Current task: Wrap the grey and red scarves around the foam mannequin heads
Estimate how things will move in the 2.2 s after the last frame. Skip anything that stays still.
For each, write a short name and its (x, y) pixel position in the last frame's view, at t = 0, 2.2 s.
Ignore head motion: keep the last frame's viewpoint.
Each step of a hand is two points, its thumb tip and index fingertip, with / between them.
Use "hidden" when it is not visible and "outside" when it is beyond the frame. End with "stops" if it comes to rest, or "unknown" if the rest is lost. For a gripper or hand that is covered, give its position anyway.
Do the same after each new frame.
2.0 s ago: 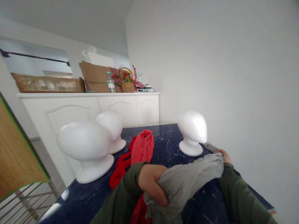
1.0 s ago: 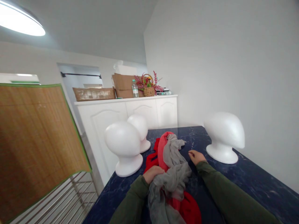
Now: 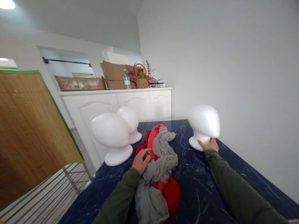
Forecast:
white foam mannequin head: (204, 126) (81, 167)
left hand: (150, 156)/(152, 151) (129, 209)/(128, 194)
right hand: (199, 141)/(210, 139) (168, 174)/(166, 165)

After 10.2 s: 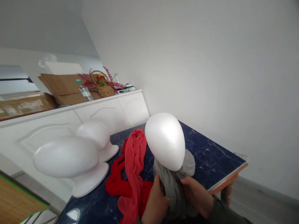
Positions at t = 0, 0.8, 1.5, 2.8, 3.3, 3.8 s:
white foam mannequin head: (166, 143) (166, 143) (166, 143) (156, 147) (161, 122) (164, 110)
grey scarf: (172, 185) (172, 182) (155, 178) (163, 187) (163, 145) (165, 142)
left hand: (173, 190)/(168, 169) (162, 178)/(157, 170) (128, 167)/(125, 162) (163, 167)/(160, 155) (149, 157)/(150, 153) (164, 176)/(164, 164)
right hand: (179, 180)/(168, 180) (189, 176)/(184, 174) (193, 162)/(192, 158) (182, 157)/(179, 154) unknown

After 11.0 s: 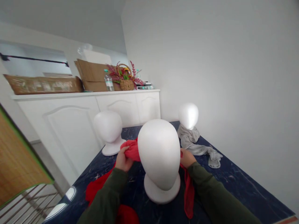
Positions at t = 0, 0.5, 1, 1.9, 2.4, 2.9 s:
white foam mannequin head: (159, 159) (159, 159) (159, 159) (159, 159) (159, 159) (153, 150)
coral red scarf: (133, 151) (132, 185) (150, 195) (154, 193) (159, 187) (151, 185)

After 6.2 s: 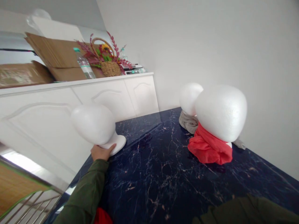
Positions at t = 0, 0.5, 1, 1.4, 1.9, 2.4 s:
white foam mannequin head: (97, 127) (154, 147) (151, 157) (151, 169) stops
bright red scarf: (102, 217) (102, 217) outside outside outside outside
left hand: (116, 144)/(102, 144) (161, 176)/(150, 160) (164, 189)/(149, 172) outside unknown

